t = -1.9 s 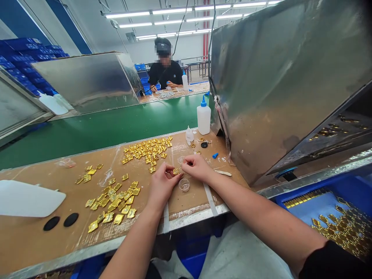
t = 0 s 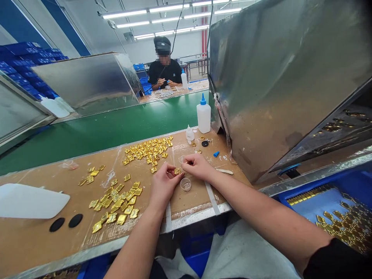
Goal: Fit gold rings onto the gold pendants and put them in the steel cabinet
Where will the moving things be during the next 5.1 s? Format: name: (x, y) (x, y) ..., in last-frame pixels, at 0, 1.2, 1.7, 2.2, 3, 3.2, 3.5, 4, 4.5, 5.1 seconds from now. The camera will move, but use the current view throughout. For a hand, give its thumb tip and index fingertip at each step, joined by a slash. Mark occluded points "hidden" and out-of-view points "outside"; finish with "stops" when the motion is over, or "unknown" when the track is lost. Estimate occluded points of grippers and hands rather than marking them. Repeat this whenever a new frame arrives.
square gold pendant: (177, 171) hidden hidden (178, 177) (208, 210) (207, 218) (210, 222) (209, 219) (204, 221) (209, 221)
gold ring: hidden hidden hidden hidden (231, 208) (225, 202) (226, 202) (220, 195) (214, 198) (211, 195)
thin applicator stick: (182, 164) hidden hidden hidden (223, 205) (225, 210) (225, 209) (222, 205) hidden hidden
right hand: (184, 165)/(192, 168) (310, 160)/(308, 175) (268, 120)/(265, 122) (270, 115)/(274, 120) (239, 208)/(231, 211) (233, 203)/(223, 201) (231, 199)/(224, 199) (238, 200)/(220, 194) (216, 218)/(211, 197) (214, 219)/(206, 195)

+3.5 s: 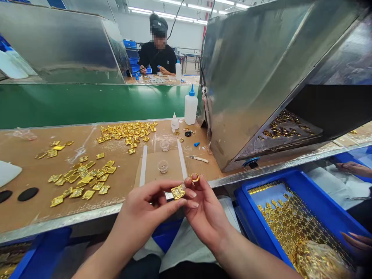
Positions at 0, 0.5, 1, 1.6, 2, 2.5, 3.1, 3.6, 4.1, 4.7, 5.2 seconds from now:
square gold pendant: (178, 192) (178, 190) (173, 192) (178, 193) (183, 212) (181, 208) (184, 200) (186, 198) (185, 196) stops
gold ring: (195, 178) (190, 171) (185, 173) (183, 171) (175, 184) (180, 173) (197, 181) (188, 188) (186, 189) (185, 191) (184, 192)
left hand: (184, 200)/(180, 186) (182, 198)/(179, 184) (180, 195)/(171, 188) (181, 200)/(173, 188) (182, 199)/(189, 209) (177, 203)/(187, 198) (182, 199)/(190, 190) (184, 196)/(191, 184) (184, 193)/(188, 183) stops
right hand: (200, 176)/(194, 176) (204, 176)/(190, 171) (184, 189)/(183, 173) (182, 188)/(179, 171) (188, 207)/(171, 188) (187, 196)/(175, 181) (198, 186)/(194, 183) (190, 195)/(185, 192) (189, 195)/(183, 193) (188, 196)/(181, 194) (188, 200)/(179, 194)

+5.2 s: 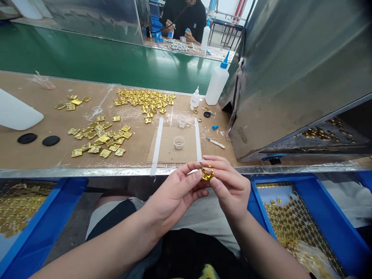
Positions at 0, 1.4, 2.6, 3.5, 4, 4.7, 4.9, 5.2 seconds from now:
square gold pendant: (206, 174) (200, 177) (201, 180) (197, 179) (191, 182) (189, 181) (184, 180) (180, 173)
gold ring: (208, 171) (205, 171) (207, 178) (201, 178) (194, 181) (192, 181) (188, 179) (185, 172)
left hand: (203, 170)/(207, 166) (201, 177)/(205, 171) (200, 187)/(207, 176) (196, 184)/(202, 173) (194, 186)/(197, 180) (189, 186)/(195, 182) (184, 185)/(189, 177) (182, 176)/(185, 172)
right hand: (209, 180)/(204, 172) (208, 179)/(205, 176) (225, 195)/(229, 189) (203, 220)/(206, 212) (196, 237)/(202, 223) (193, 232)/(200, 224) (190, 232)/(197, 223) (190, 219)/(192, 209)

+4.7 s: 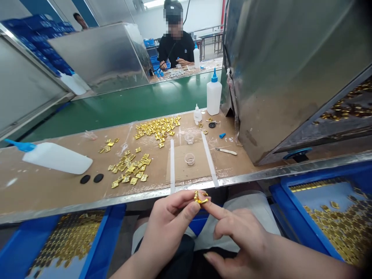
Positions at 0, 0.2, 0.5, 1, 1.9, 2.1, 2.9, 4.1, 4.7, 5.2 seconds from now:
square gold pendant: (199, 198) (194, 198) (189, 192) (164, 151) hidden hidden hidden hidden hidden hidden
gold ring: (203, 197) (198, 196) (193, 190) (166, 150) hidden hidden hidden hidden hidden hidden
left hand: (199, 203)/(205, 198) (195, 202)/(200, 193) (190, 195)/(194, 189) (168, 154)/(167, 153) (172, 139)/(172, 142) (156, 135)/(160, 135) (147, 157)/(144, 156) (188, 142)/(191, 127) (190, 143)/(187, 126) (176, 137)/(174, 131)
right hand: (213, 250)/(217, 241) (210, 251)/(213, 240) (207, 237)/(206, 226) (194, 151)/(195, 158) (197, 131)/(197, 136) (196, 132)/(197, 136) (191, 135)/(199, 140) (192, 136)/(197, 141) (196, 132)/(201, 137) (197, 131)/(201, 135)

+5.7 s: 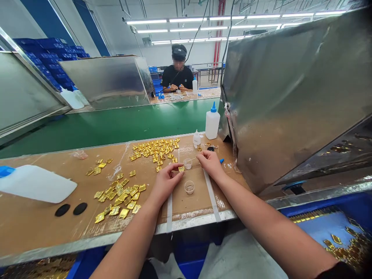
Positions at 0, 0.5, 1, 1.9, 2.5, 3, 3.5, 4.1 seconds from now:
thin applicator stick: (196, 156) (191, 164) (193, 161) (189, 167) (192, 162) (196, 159) (190, 166) (194, 160)
right hand: (197, 156)/(201, 161) (193, 163)/(197, 168) (196, 159)/(200, 164) (191, 165)/(197, 170) (193, 163)/(198, 166) (199, 159)/(202, 163) (193, 165)/(197, 169) (195, 160)/(200, 165)

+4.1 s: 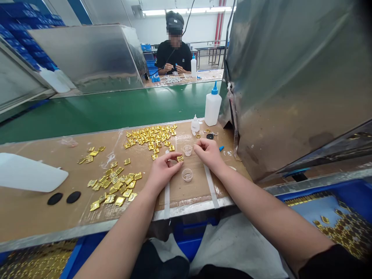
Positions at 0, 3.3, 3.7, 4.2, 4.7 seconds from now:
square gold pendant: (180, 158) hidden (218, 241) (212, 226) (207, 214)
gold ring: hidden (307, 236) (292, 247) (286, 257) (215, 229)
right hand: (194, 148)/(199, 153) (318, 223)/(322, 250) (307, 234)/(305, 257) (303, 247)/(302, 268) (217, 229)/(212, 238)

